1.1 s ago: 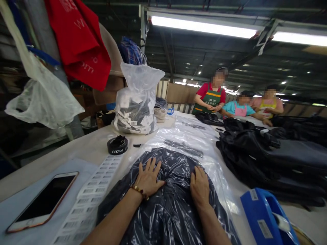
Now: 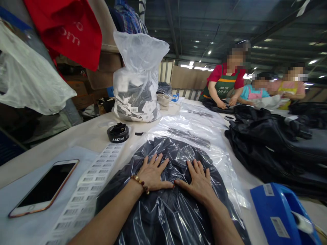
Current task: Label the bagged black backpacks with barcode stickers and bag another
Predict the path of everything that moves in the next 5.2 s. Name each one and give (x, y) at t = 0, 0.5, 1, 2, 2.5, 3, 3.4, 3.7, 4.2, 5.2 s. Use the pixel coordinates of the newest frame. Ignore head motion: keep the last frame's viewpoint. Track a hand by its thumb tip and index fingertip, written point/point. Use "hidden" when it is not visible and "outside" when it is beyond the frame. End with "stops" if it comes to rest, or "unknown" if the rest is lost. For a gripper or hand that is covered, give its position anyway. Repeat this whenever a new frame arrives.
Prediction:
long sheet of barcode labels: (89, 187) (89, 187) (89, 187) (89, 187) (89, 187) (77, 197) (70, 200) (66, 200) (81, 184) (93, 176)
left hand: (174, 186)/(168, 159) (174, 187)/(168, 159) (142, 145)/(143, 145) outside (74, 210)/(68, 204) outside outside outside outside outside/(48, 232)
right hand: (176, 180)/(188, 161) (175, 182)/(169, 174) (180, 180)/(170, 173) unknown

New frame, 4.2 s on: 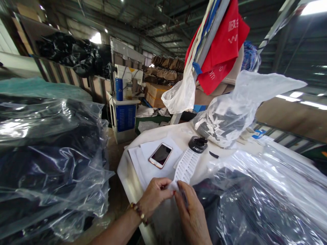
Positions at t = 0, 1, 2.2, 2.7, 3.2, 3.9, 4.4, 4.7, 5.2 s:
small white barcode sticker: hidden hidden outside outside (255, 225) (291, 224) (279, 224) (277, 223) (276, 225)
left hand: (173, 193)/(175, 194) (179, 198)/(180, 189) (216, 234)/(203, 239) outside (253, 216)/(230, 217) (291, 223)/(283, 219) (280, 224)/(274, 221) stops
right hand: (176, 193)/(176, 184) (186, 187)/(182, 187) unknown

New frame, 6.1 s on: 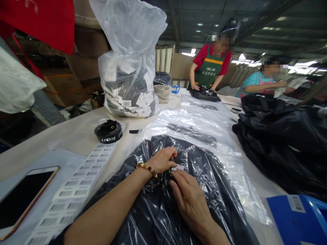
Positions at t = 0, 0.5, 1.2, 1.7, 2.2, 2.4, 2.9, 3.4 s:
black backpack in clear plastic bag: (173, 194) (173, 194) (173, 194) (173, 194) (173, 194) (168, 203) (162, 240) outside
left hand: (175, 165)/(176, 159) (169, 160)/(174, 157) (173, 160)/(174, 157) (164, 172)/(173, 162) (120, 186)/(119, 171) (120, 192)/(120, 179) (118, 197)/(117, 183) (107, 221)/(116, 205)
right hand: (171, 185)/(168, 174) (166, 180)/(174, 165) (166, 181)/(170, 163) (169, 181)/(182, 168) (176, 180)/(181, 169) (182, 190)/(184, 178) unknown

